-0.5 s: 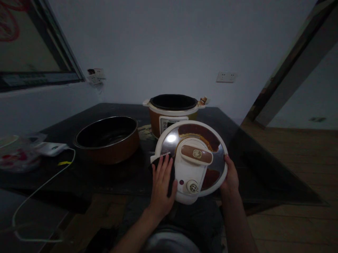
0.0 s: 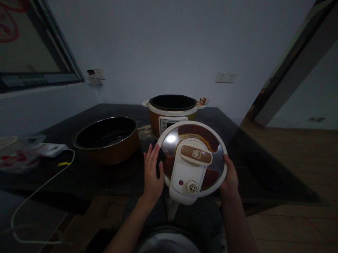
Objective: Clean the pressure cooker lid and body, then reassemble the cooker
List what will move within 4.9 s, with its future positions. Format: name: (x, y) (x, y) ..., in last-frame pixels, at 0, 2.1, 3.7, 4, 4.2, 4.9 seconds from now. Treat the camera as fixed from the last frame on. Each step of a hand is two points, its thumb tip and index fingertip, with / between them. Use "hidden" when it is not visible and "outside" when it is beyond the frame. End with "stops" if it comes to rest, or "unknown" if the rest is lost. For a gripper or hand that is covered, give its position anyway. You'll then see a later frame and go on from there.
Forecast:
white and brown pressure cooker lid: (192, 160) (192, 160) (191, 161) (189, 156) (185, 154) (185, 153)
black cleaning cloth: (156, 169) hidden (159, 140) (156, 133) (155, 128) (157, 129)
right hand: (220, 156)/(219, 153) (221, 156)/(220, 152) (220, 156)/(217, 153) (219, 153)/(215, 150) (215, 152)/(212, 149) (213, 152)/(210, 149)

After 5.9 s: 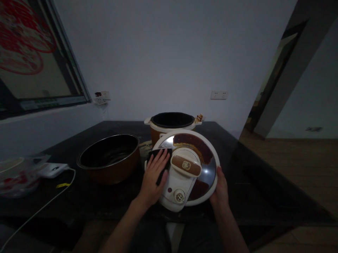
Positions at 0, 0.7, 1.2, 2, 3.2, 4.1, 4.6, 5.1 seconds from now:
black cleaning cloth: (161, 162) (180, 138) (184, 141) (189, 134) (209, 179) (210, 185) (169, 211) (167, 185)
left hand: (167, 170)/(171, 155) (185, 145)/(196, 141) (186, 145)/(196, 139) (184, 139)/(192, 130) (216, 199)/(222, 184) (212, 203)/(221, 184) (165, 234)/(180, 209) (172, 199)/(170, 179)
right hand: (215, 166)/(211, 164) (216, 167)/(210, 164) (223, 167)/(210, 165) (222, 166)/(211, 164) (227, 169)/(215, 165) unknown

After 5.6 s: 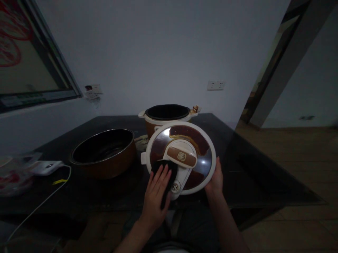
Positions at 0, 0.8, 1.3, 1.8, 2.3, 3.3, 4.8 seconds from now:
black cleaning cloth: (165, 176) (177, 180) (182, 187) (173, 189) (162, 166) (165, 162) (191, 159)
left hand: (167, 189)/(170, 171) (180, 195)/(192, 181) (181, 206)/(194, 193) (169, 208)/(181, 190) (165, 171)/(162, 153) (158, 156)/(162, 147) (196, 184)/(192, 182)

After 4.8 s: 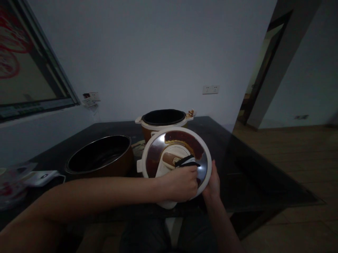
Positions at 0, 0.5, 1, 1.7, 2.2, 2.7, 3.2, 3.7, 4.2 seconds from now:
black cleaning cloth: (187, 164) (188, 168) (187, 182) (196, 171) (169, 184) (167, 159) (186, 165) (168, 151) (186, 148)
left hand: (193, 188)/(189, 187) (198, 197)/(194, 196) (194, 199)/(200, 184) (201, 184)/(205, 167) (171, 196)/(180, 177) (174, 169)/(170, 148) (199, 185)/(205, 168) (171, 164)/(178, 148) (193, 157)/(196, 161)

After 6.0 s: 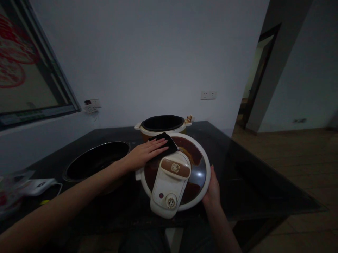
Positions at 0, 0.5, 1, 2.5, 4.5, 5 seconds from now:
white and brown pressure cooker lid: (175, 172) (175, 173) hidden (188, 171) (211, 189) (213, 185)
black cleaning cloth: (163, 144) (198, 146) (202, 187) (145, 191) (148, 196) (148, 196)
left hand: (154, 154)/(168, 148) (199, 158)/(206, 151) (204, 209)/(209, 194) (151, 194)/(154, 176) (190, 191)/(207, 196) (197, 188)/(208, 192)

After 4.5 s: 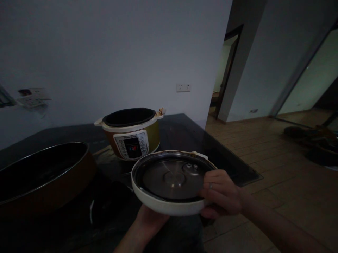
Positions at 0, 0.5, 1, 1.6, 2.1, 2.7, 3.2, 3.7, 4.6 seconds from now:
white and brown pressure cooker lid: (175, 181) (178, 176) (179, 175) (180, 174) (181, 172) (192, 155) (197, 153) (195, 152) (188, 155)
black cleaning cloth: (109, 202) (109, 202) (109, 202) (109, 202) (109, 202) (109, 202) (109, 202) (109, 202) (116, 197)
left hand: (157, 186)/(175, 187) (164, 182)/(176, 183) (165, 183)/(174, 176) (164, 184)/(170, 177) (146, 170)/(152, 171) (167, 161)/(172, 159) (180, 160)/(183, 158) (178, 163)/(181, 160) (111, 200)/(109, 194)
right hand: (205, 220)/(196, 202) (205, 200)/(200, 191) (205, 196)/(200, 189) (205, 195)/(200, 187) (202, 194)/(199, 186) (217, 160)/(213, 155) (219, 162)/(214, 157) (213, 170)/(211, 159) (171, 191)/(166, 185)

